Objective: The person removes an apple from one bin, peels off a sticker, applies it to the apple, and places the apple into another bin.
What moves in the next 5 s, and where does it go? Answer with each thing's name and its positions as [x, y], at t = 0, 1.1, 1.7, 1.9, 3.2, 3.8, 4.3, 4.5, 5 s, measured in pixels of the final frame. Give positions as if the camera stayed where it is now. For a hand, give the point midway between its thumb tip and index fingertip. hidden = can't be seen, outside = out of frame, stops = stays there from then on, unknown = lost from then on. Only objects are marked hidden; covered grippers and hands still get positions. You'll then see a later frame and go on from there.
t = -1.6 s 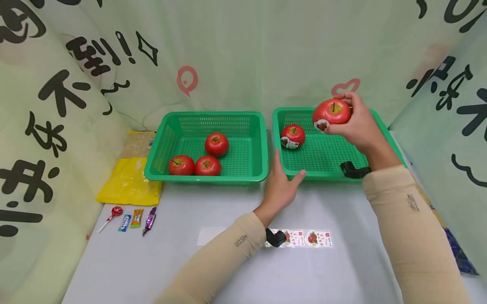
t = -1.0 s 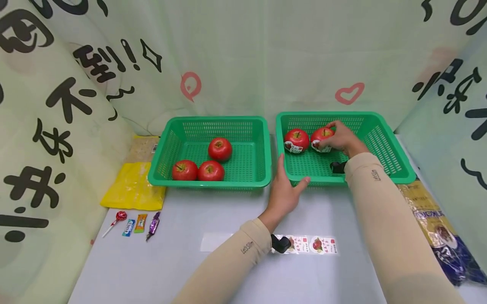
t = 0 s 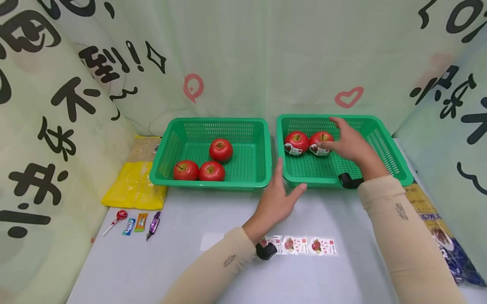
red apple: [221, 150] [221, 150] [221, 150] [220, 149] [275, 214] [266, 207] stops
white fruit sticker: [272, 244] [272, 244] [272, 244] [272, 244] [272, 244] [272, 244] [272, 244] [272, 244] [264, 249]
left hand: [297, 170] [174, 176] [175, 176] [176, 176] [173, 177] [238, 208] [246, 224] stops
right hand: [328, 131] [284, 207] [225, 135] [226, 143] [275, 210] [270, 201] [285, 215] [276, 239] [265, 248]

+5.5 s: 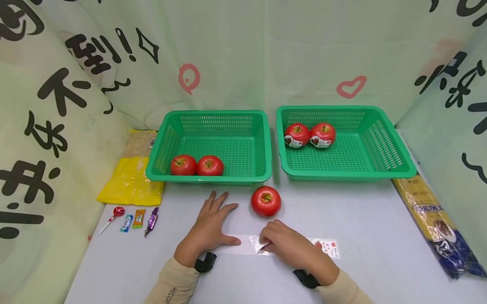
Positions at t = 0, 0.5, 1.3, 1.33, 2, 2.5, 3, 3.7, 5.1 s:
red apple: [266, 202] [266, 202] [266, 202] [266, 202] [266, 202] [266, 202] [265, 201] [264, 204] [274, 207]
white fruit sticker: [263, 246] [290, 232] [266, 220] [266, 220] [265, 217] [267, 214] [266, 214] [265, 216] [272, 219]
left hand: [245, 220] [246, 219] [265, 221] [265, 220] [262, 215] [262, 210] [269, 201] [268, 203] [274, 205]
right hand: [270, 245] [290, 228] [280, 222] [280, 221] [282, 218] [284, 210] [277, 202] [276, 205] [278, 206]

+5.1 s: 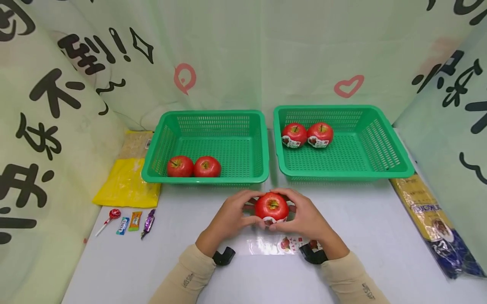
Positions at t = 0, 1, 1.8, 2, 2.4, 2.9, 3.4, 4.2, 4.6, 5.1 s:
red apple: [272, 209] [356, 119] [347, 137] stops
red apple: [207, 168] [207, 168] [207, 168] [207, 168] [207, 168] [207, 168] [207, 168] [206, 166] [222, 161] [263, 216]
white fruit sticker: [270, 220] [350, 124] [343, 143] stops
left hand: [271, 206] [294, 159] [293, 161] [293, 171] [243, 191] [167, 170] [169, 169] [169, 170] [169, 172] [164, 173]
right hand: [276, 207] [357, 114] [353, 130] [352, 120] [316, 170] [287, 208] [241, 164] [207, 164] [220, 160] [262, 210]

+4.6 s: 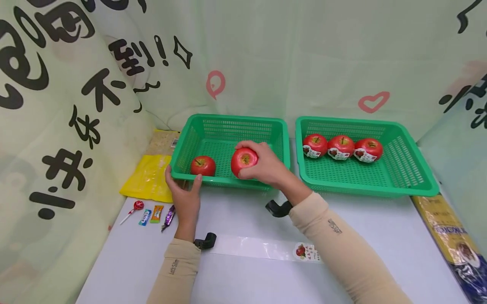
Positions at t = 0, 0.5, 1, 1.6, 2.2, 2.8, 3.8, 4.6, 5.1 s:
red apple: [245, 163] [281, 220] [283, 211] stops
white fruit sticker: [307, 252] [307, 252] [307, 252] [307, 252] [304, 253] [326, 241] [280, 227] [280, 222] [282, 221]
left hand: [193, 170] [189, 170] [242, 197] [264, 225] [264, 224] [264, 225] [282, 228] [278, 222] [280, 209]
right hand: [244, 162] [281, 214] [285, 205] [303, 238] [307, 250] [327, 232] [295, 229] [296, 225] [294, 210]

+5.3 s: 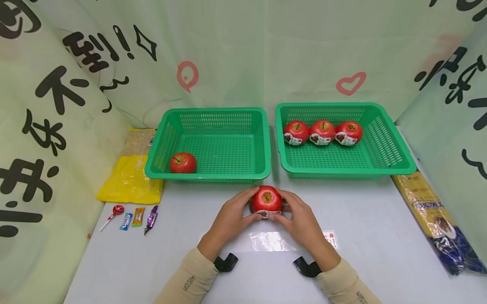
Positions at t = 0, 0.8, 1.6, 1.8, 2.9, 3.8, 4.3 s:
red apple: [266, 202] [263, 210] [263, 211] [263, 211] [267, 217] [319, 184] [306, 137]
white fruit sticker: [266, 215] [262, 223] [263, 224] [263, 224] [267, 230] [312, 198] [304, 146]
left hand: [266, 201] [266, 207] [268, 211] [267, 210] [267, 216] [288, 182] [295, 156]
right hand: [278, 202] [275, 209] [276, 215] [276, 215] [269, 215] [318, 178] [308, 134]

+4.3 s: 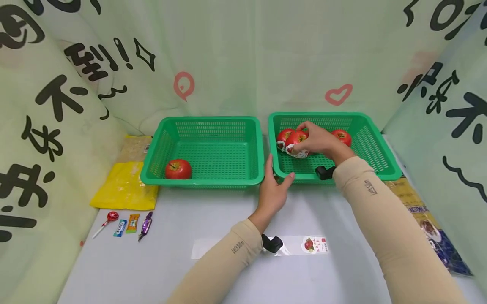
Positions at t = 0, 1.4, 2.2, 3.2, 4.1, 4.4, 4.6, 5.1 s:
red apple: [298, 144] [293, 165] stops
red apple: [178, 170] [178, 170] [178, 170] [179, 166] [268, 208] [263, 208] stops
white fruit sticker: [296, 152] [293, 171] stops
left hand: [287, 162] [275, 188] [164, 170] [165, 171] [158, 172] unknown
right hand: [300, 140] [299, 149] [225, 158] [181, 164] [271, 202] [268, 201] [269, 200] [297, 225]

